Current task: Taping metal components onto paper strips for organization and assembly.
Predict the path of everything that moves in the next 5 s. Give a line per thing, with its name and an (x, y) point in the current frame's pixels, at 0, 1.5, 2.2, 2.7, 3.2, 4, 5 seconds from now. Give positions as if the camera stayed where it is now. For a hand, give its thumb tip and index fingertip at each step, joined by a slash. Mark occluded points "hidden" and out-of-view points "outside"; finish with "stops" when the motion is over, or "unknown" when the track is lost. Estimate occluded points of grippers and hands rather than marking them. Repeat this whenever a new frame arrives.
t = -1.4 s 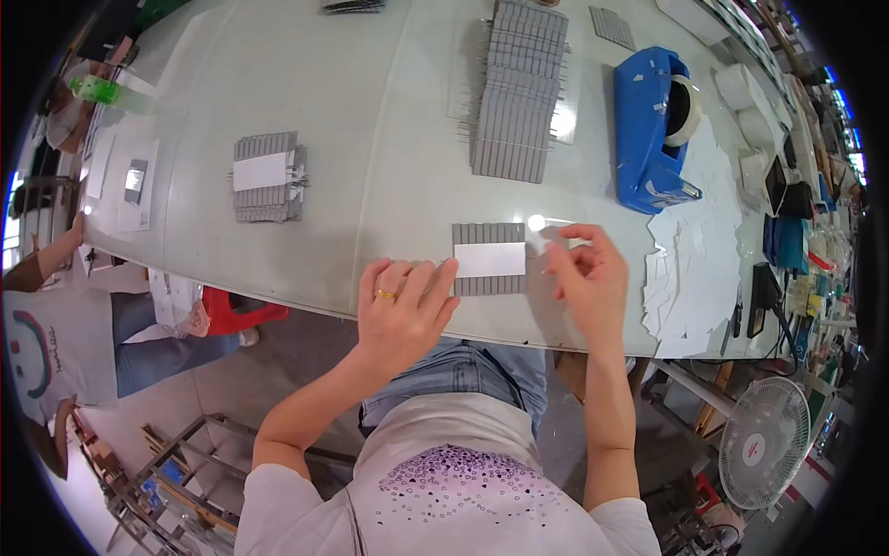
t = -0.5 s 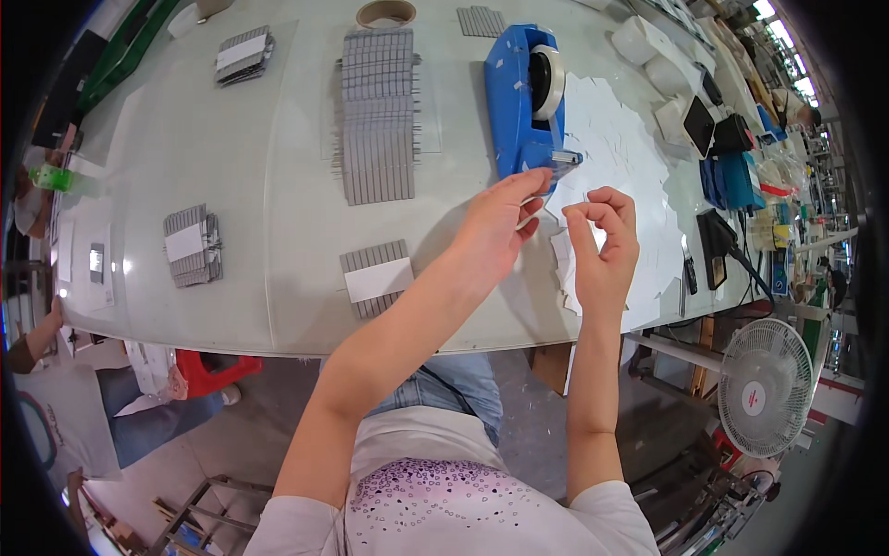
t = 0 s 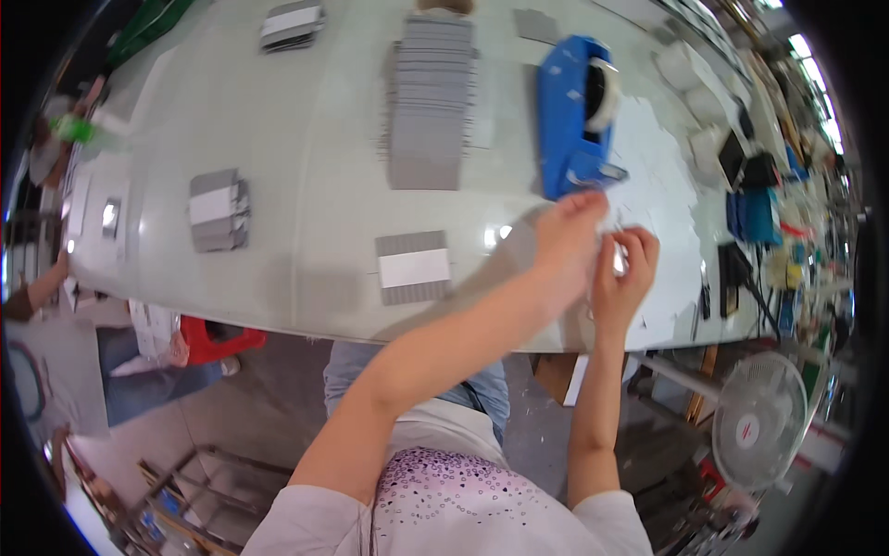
gray striped metal panel: (414, 267) (414, 267) (417, 264) (419, 270) (419, 331) (219, 198) (215, 201)
white paper strip: (414, 268) (414, 268) (417, 265) (419, 270) (427, 335) (217, 197) (215, 201)
left hand: (603, 196)/(600, 193) (399, 286)/(384, 285) (393, 288)/(376, 287) (389, 297)/(369, 292) (404, 349)/(411, 332) (229, 260)/(220, 218) (401, 304)/(401, 277)
right hand: (608, 239)/(610, 238) (453, 281)/(464, 281) (409, 328)/(405, 288) (502, 313)/(500, 278) (522, 305)/(520, 276) (513, 299)/(517, 268) (420, 47)/(463, 4)

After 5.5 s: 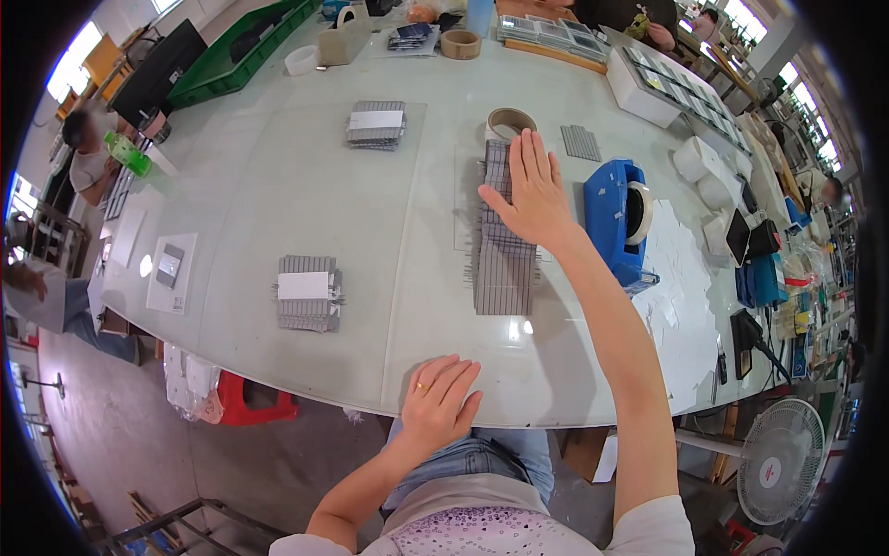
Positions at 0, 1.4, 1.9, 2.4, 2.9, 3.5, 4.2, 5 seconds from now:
gray striped metal panel: hidden hidden hidden (506, 311) (513, 372) stops
white paper strip: hidden hidden hidden hidden hidden (610, 399) (513, 380) (512, 380)
left hand: (474, 392)/(477, 367) (464, 389)/(470, 369) (465, 390)/(470, 370) (466, 390)/(470, 371) (458, 402)/(465, 381) (454, 404)/(463, 387) (470, 405)/(477, 387) (474, 416)/(482, 396)
right hand: (485, 189)/(521, 139) (491, 288)/(510, 231) (496, 328)/(509, 266) (509, 370)/(508, 340) (509, 431)/(513, 402) (607, 427)/(619, 403) (534, 373)/(537, 369) (537, 403)/(538, 398)

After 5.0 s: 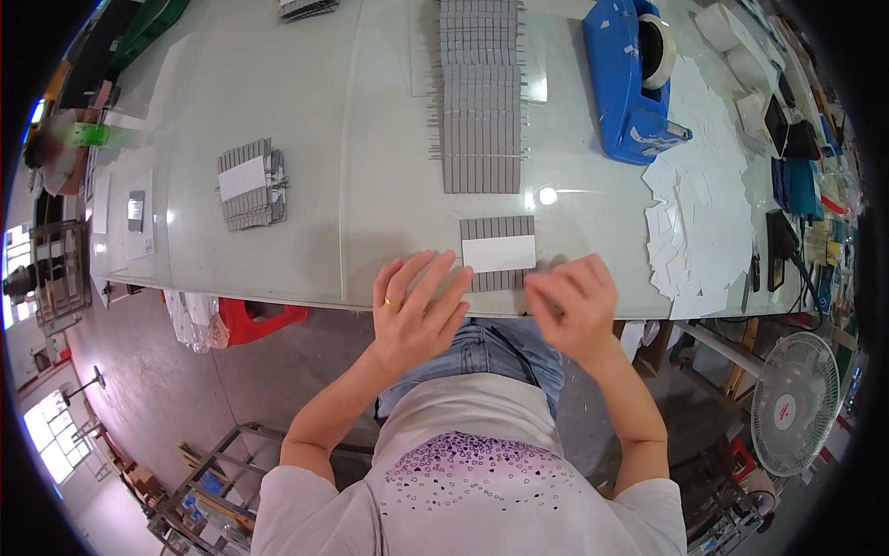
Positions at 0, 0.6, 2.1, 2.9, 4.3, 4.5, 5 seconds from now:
clear tape piece: hidden hidden (648, 184) (504, 313) hidden hidden hidden
left hand: (461, 300)/(469, 274) (488, 318)/(495, 293) (651, 158)/(648, 154) (469, 317)/(461, 316) (461, 274)/(440, 258) stops
right hand: (538, 283)/(537, 277) (513, 305)/(511, 295) (658, 196)/(663, 194) (528, 302)/(533, 303) (527, 287)/(534, 263) (478, 315)/(479, 276) (551, 306)/(558, 271)

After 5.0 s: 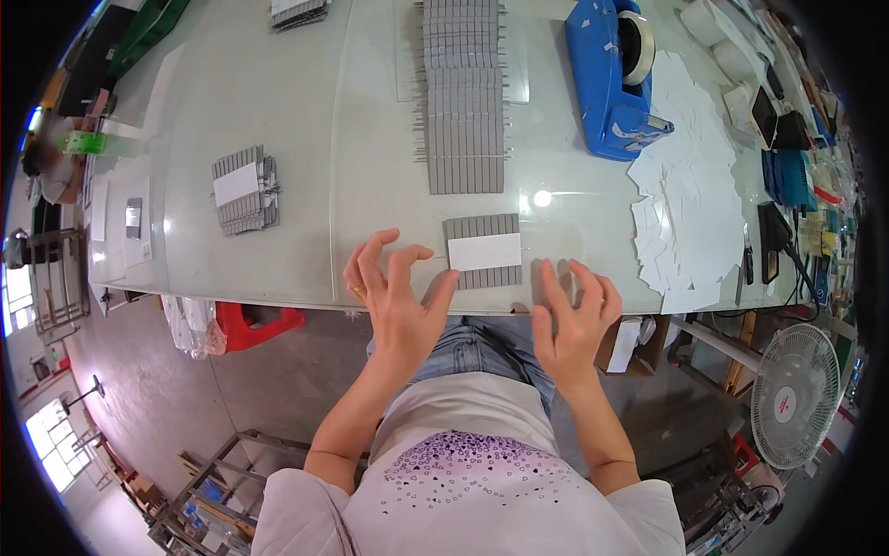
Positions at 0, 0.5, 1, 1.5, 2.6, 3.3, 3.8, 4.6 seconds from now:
gray striped metal panel: (483, 252) (470, 304) (241, 176) (232, 186) stops
white paper strip: (485, 252) (479, 306) (241, 173) (231, 186) stops
gray striped metal panel: hidden hidden hidden (469, 159) (466, 158) (484, 239) stops
left hand: (446, 277)/(426, 256) (460, 326)/(462, 297) (227, 208)/(228, 173) (320, 260)/(315, 239) (419, 165)/(417, 163) (432, 250)/(430, 244) (426, 270)/(436, 254) (445, 284)/(450, 256)
right hand: (539, 305)/(544, 270) (568, 294)/(568, 258) (536, 277)/(531, 238) (499, 222)/(493, 192) (522, 160)/(523, 158) (540, 241)/(542, 238) (603, 226)/(627, 192) (528, 236)/(527, 228)

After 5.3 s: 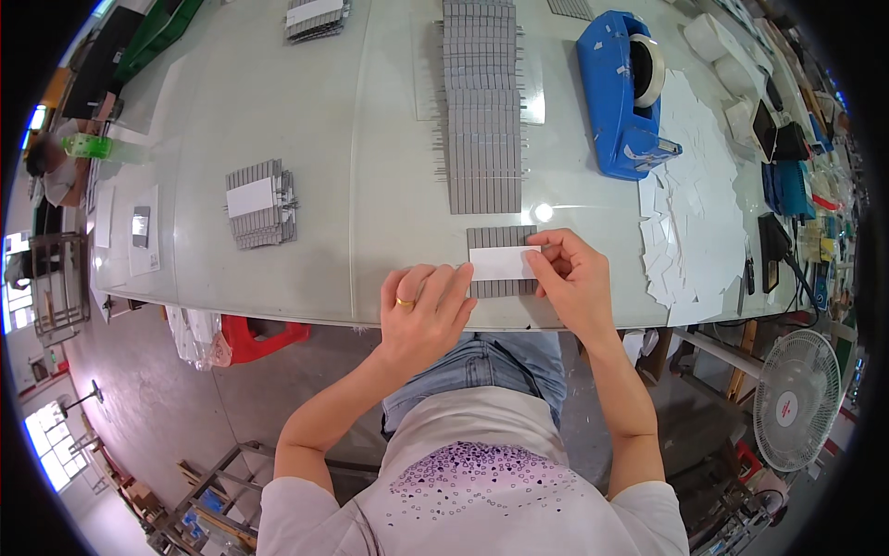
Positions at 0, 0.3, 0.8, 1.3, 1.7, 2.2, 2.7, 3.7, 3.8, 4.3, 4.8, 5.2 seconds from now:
clear tape piece: hidden hidden (656, 167) (652, 177) (630, 221) (500, 339) (509, 319) (515, 321) (528, 324) (535, 317) (521, 299) (500, 277)
left hand: (463, 299)/(471, 272) (461, 310)/(471, 280) (634, 181)/(635, 176) (644, 155)/(640, 155) (626, 203)/(617, 195) (469, 350)/(461, 346) (501, 325)/(495, 322) (507, 327)/(500, 331) (514, 330)/(509, 332) (524, 328)/(521, 330) (495, 311)/(490, 314) (473, 284)/(468, 288)
right hand: (537, 253)/(536, 244) (645, 187)/(645, 181) (666, 172)/(666, 172) (660, 206)/(661, 204) (635, 240)/(638, 238) (522, 333)/(530, 330) (519, 312)/(522, 309) (523, 315)/(529, 313) (536, 314)/(542, 312) (538, 310)/(545, 309) (544, 294)/(553, 292) (527, 279)/(539, 280)

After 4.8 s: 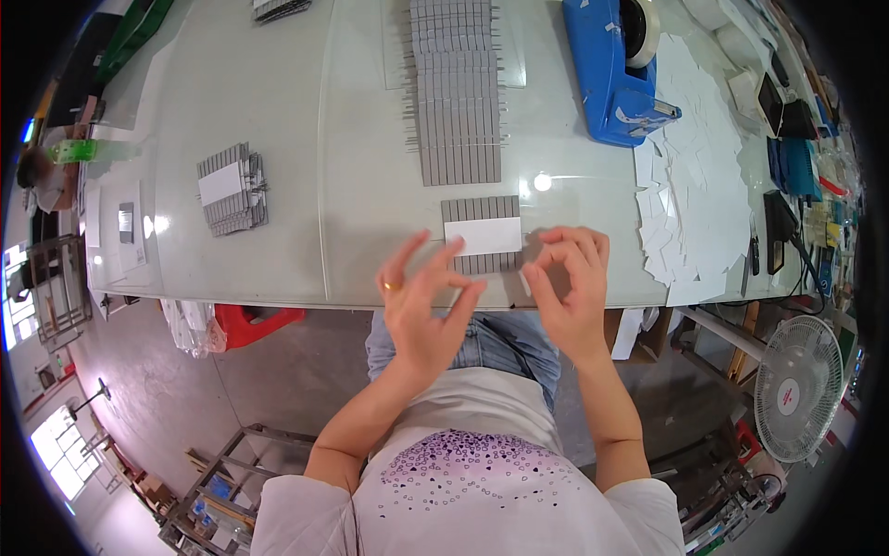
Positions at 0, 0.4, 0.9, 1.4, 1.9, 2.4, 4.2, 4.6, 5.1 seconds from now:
gray striped metal panel: (483, 235) (483, 235) (485, 234) (481, 238) (485, 229) (472, 294) (221, 184) stops
white paper strip: (483, 236) (483, 236) (485, 236) (481, 238) (485, 230) (481, 298) (219, 183) stops
white paper strip: hidden hidden hidden hidden hidden hidden hidden (581, 294) (496, 240)
clear tape piece: (506, 275) (483, 251) hidden hidden hidden hidden hidden hidden hidden
left hand: (478, 287)/(472, 291) (455, 259)/(448, 264) (451, 259)/(433, 253) (445, 262)/(424, 249) (441, 259)/(419, 236) (460, 315)/(466, 287) (410, 279)/(415, 252) (419, 276)/(417, 242) (437, 276)/(434, 247)
right hand: (531, 269)/(540, 267) (512, 253)/(525, 254) (515, 251)/(531, 243) (478, 291)/(479, 257) (543, 292)/(549, 251) (552, 275)/(560, 238) (520, 297)/(524, 264) (560, 321)/(567, 300) (532, 231)/(539, 221)

